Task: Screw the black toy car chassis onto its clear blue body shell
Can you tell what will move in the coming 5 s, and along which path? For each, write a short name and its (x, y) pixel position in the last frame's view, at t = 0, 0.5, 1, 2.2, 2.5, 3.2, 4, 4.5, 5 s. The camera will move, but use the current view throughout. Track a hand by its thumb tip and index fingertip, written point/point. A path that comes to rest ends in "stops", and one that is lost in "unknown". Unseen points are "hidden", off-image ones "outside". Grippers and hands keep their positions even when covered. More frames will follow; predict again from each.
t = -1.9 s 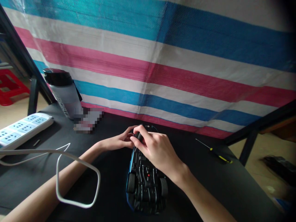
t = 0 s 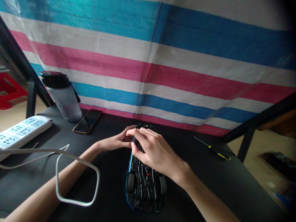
small black screwdriver: (137, 143) (135, 146) (156, 137) hidden hidden hidden hidden hidden hidden
left hand: (134, 145)/(138, 127) (133, 146)/(138, 127) (128, 127)/(127, 116) (124, 133)/(128, 132) stops
right hand: (133, 144)/(127, 138) (129, 142)/(129, 143) (162, 127)/(157, 129) (161, 140)/(159, 141) stops

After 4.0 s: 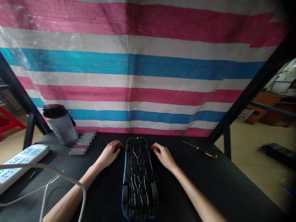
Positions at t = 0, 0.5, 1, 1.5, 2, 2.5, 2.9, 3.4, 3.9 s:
small black screwdriver: hidden hidden hidden hidden hidden hidden (158, 165) (157, 151) (156, 153)
left hand: (119, 149)/(123, 148) (119, 149)/(123, 148) (119, 149)/(124, 148) (119, 149)/(123, 148) (119, 149)/(124, 148) (121, 148)/(124, 146) (131, 153)/(130, 138) stops
right hand: (154, 148)/(151, 150) (154, 148)/(151, 150) (154, 148)/(151, 151) (153, 148)/(151, 151) (153, 148)/(151, 150) (152, 157)/(149, 153) (153, 157)/(151, 152) (158, 154)/(162, 146) (153, 151)/(158, 147)

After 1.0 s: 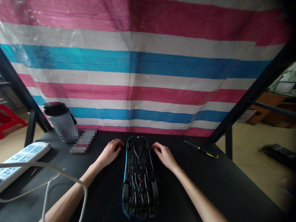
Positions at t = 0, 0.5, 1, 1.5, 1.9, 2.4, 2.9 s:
small black screwdriver: hidden hidden hidden hidden (158, 164) (158, 150) (157, 152)
left hand: (120, 147)/(124, 147) (120, 147)/(124, 147) (120, 148)/(124, 147) (121, 147)/(125, 145) (131, 152)/(131, 136) stops
right hand: (155, 148)/(152, 150) (154, 147)/(152, 150) (154, 147)/(152, 150) (152, 156)/(149, 152) (153, 157)/(152, 152) (159, 153)/(163, 145) (154, 150)/(159, 146)

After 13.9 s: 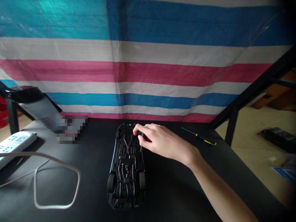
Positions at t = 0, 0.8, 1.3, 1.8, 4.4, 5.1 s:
small black screwdriver: (140, 134) (141, 135) (139, 135) (137, 131) (134, 139) (134, 141)
right hand: (140, 138)/(135, 137) (141, 140)/(137, 138) (141, 142)/(139, 143) (140, 138)/(139, 139) (140, 144)/(135, 143) (140, 142)/(136, 137)

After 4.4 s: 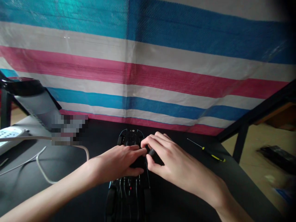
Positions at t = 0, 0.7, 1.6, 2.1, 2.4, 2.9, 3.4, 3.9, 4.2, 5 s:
small black screwdriver: (151, 153) (153, 154) (150, 148) (159, 143) (163, 163) (161, 190) stops
right hand: (148, 155)/(143, 154) (149, 154)/(144, 147) (147, 150)/(144, 148) (164, 143)/(157, 133) (159, 151)/(153, 143) (148, 162)/(141, 154) (148, 164)/(142, 154) (148, 167)/(142, 152) stops

